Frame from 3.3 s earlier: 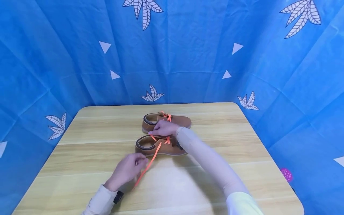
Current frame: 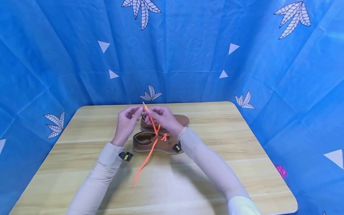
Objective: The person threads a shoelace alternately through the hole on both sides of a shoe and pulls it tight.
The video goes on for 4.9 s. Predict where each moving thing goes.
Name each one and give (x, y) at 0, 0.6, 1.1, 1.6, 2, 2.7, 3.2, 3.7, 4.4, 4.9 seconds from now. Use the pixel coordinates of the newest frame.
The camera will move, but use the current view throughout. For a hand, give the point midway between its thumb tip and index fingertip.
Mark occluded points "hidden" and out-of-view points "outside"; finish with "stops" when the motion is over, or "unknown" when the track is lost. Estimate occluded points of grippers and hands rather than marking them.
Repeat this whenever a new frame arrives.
left hand: (141, 109) (156, 133) (156, 132) (156, 132) (156, 133) (157, 131) (151, 119) (132, 102) (146, 124) (153, 132)
right hand: (143, 112) (158, 122) (159, 136) (159, 137) (159, 137) (159, 136) (168, 142) stops

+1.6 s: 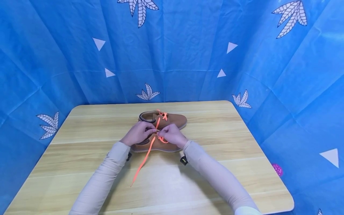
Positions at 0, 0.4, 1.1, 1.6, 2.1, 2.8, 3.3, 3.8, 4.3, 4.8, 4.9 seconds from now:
brown leather shoe: (158, 143) (158, 143) (158, 144) (157, 143) (157, 144) (158, 144) (157, 144) (157, 144) (158, 143) (164, 140) (164, 139)
left hand: (154, 132) (154, 133) (154, 131) (149, 119) (129, 102) (144, 124) (151, 131) (141, 125) (138, 146) (142, 142) (143, 141)
right hand: (157, 137) (157, 137) (157, 136) (166, 142) (167, 143) (167, 142) (167, 142) (169, 142) (178, 142) (183, 139) (182, 138)

